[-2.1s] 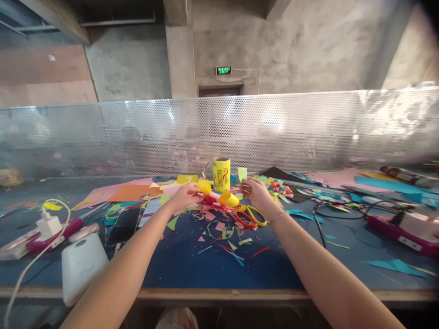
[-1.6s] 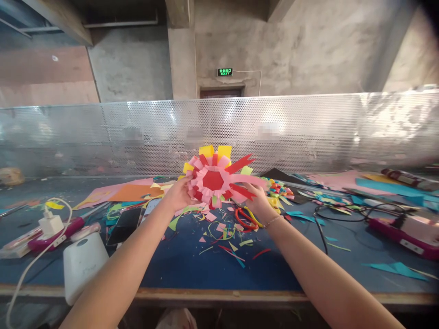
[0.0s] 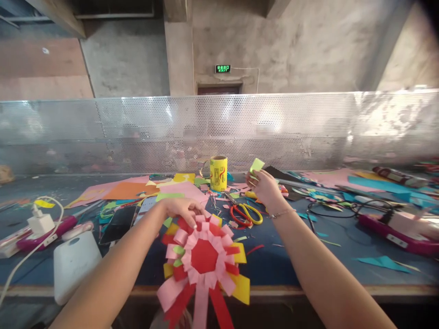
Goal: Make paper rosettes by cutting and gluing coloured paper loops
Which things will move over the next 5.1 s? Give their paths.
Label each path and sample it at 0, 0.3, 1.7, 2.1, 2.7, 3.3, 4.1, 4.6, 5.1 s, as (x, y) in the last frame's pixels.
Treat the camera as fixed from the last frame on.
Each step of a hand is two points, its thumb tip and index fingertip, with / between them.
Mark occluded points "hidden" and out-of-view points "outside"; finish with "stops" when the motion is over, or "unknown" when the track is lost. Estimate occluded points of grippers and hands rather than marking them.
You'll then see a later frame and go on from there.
pink, red and yellow paper rosette: (204, 257) (205, 244) (224, 202) (220, 195) (214, 189) (207, 183) (206, 187) (212, 194) (215, 198)
green paper loop: (257, 165) (221, 184) (257, 168) (247, 186) (260, 174) (225, 186) (226, 179) (230, 182) (233, 185)
left hand: (193, 228)/(205, 218) (201, 218)/(209, 207) (211, 205)/(210, 194) (214, 203)/(210, 187) unknown
right hand: (253, 171)/(256, 170) (222, 189)/(224, 187) (255, 174)/(251, 170) (249, 186)/(245, 179) (254, 179)/(250, 173) (232, 187)/(220, 179) (225, 191)/(215, 187) (231, 185)/(225, 179) (237, 188)/(230, 186)

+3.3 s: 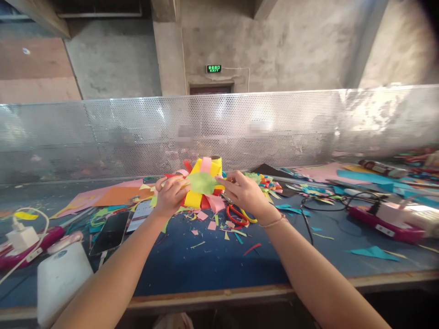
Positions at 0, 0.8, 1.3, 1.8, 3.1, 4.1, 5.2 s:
pink, red and yellow paper rosette: (202, 185) (201, 189) (207, 195) (210, 199) (204, 190) (198, 196) (195, 202)
green paper loop: (219, 186) (221, 180) (224, 182) (228, 185) (231, 191) (213, 207) (206, 215)
left hand: (186, 192)/(192, 190) (187, 191)/(193, 187) (198, 200)/(196, 194) unknown
right hand: (227, 187)/(215, 180) (220, 192)/(210, 188) (226, 185)/(220, 179) (232, 188)/(225, 186) (227, 199)/(218, 190) (213, 210)/(204, 206) (212, 222)/(199, 212)

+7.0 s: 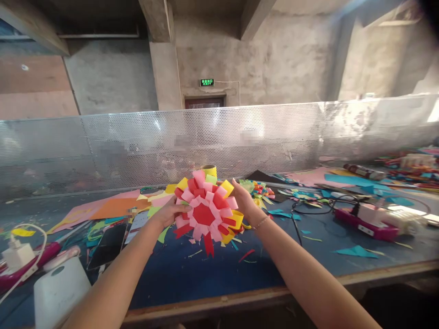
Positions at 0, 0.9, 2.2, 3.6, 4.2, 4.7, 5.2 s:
pink, red and yellow paper rosette: (204, 210) (206, 208) (192, 191) (195, 194) (192, 195) stops
green paper loop: (210, 177) (216, 179) (185, 167) (192, 168) (192, 167) (190, 166) (188, 166)
left hand: (192, 208)/(192, 195) (194, 205)/(193, 198) (183, 193)/(179, 192) (186, 196)/(182, 189) (183, 194)/(179, 188) stops
right hand: (230, 179)/(215, 183) (228, 185)/(219, 178) (205, 210)/(203, 206) (212, 198)/(213, 188) (215, 198)/(211, 191) (216, 198)/(213, 193) (215, 194)/(213, 194)

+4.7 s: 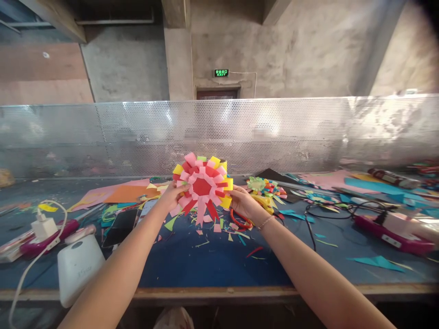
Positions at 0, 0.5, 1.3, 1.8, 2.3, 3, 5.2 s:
pink, red and yellow paper rosette: (201, 186) (201, 186) (214, 205) (215, 213) (215, 214) (217, 216) (212, 214)
green paper loop: (202, 158) (200, 158) (217, 188) (227, 205) stops
yellow hot glue gun: (263, 201) (263, 201) (255, 197) (258, 199) (258, 191) (248, 177) (232, 192)
left hand: (192, 186)/(189, 180) (192, 185)/(188, 177) (205, 210)/(210, 213) (211, 211)/(214, 213) (210, 217)/(219, 213) (216, 215)/(221, 208) (202, 198)/(198, 204)
right hand: (227, 192)/(224, 187) (226, 188)/(224, 188) (255, 203)/(254, 202) (258, 206)/(262, 206) (263, 194)/(265, 190) (249, 185)/(252, 182) (234, 200)/(237, 199)

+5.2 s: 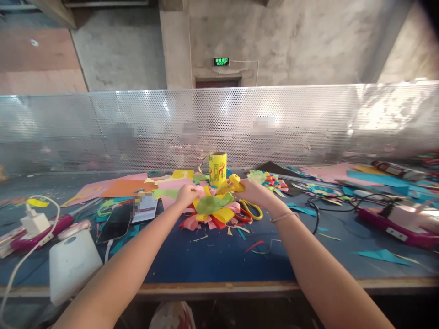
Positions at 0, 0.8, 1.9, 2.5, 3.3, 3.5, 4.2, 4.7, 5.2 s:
pink, red and yellow paper rosette: (211, 207) (209, 207) (210, 209) (212, 210) (218, 216) (218, 214) (205, 168) (205, 164) (209, 165)
green paper loop: (226, 198) (223, 200) (229, 201) (231, 203) (237, 205) (239, 202) (216, 148) (213, 142) (219, 144)
yellow hot glue gun: (232, 185) (222, 185) (233, 177) (241, 172) (268, 178) (268, 182) (268, 193) stops
left hand: (201, 192)/(197, 198) (199, 197)/(197, 198) (199, 203)/(196, 195) (196, 199)/(200, 193) (204, 207)/(204, 203) (204, 203)/(204, 196) (189, 174)/(182, 165) (190, 173)/(182, 165) (193, 175)/(186, 168)
right hand: (233, 193)/(237, 192) (225, 191)/(227, 188) (231, 184)/(236, 183) (239, 179)/(243, 177) (270, 187)/(271, 179) (274, 191)/(273, 184) (260, 170)/(260, 164) (211, 198)/(206, 183) (210, 200)/(205, 182)

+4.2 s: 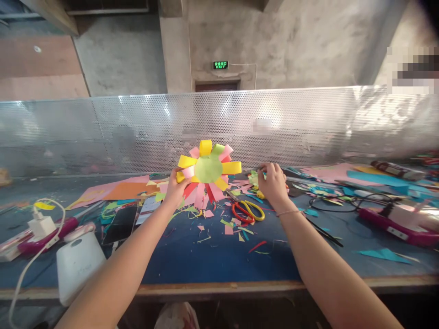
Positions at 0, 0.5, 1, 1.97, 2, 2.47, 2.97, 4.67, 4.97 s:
pink, red and yellow paper rosette: (208, 170) (208, 166) (211, 167) (224, 176) (229, 182) (231, 194) (232, 184) (211, 212) (211, 212)
left hand: (192, 176)/(185, 167) (193, 175)/(185, 167) (196, 177)/(189, 170) (214, 188)/(204, 178) (214, 189)/(206, 178) (208, 189)/(217, 186) (213, 193)/(222, 191) (195, 195)/(194, 194) (193, 189)/(186, 188)
right hand: (262, 172)/(261, 166) (214, 200)/(208, 185) (213, 201)/(208, 184) (206, 200)/(203, 191) (206, 199)/(203, 192) (213, 195)/(213, 193) (229, 181)/(223, 184) unknown

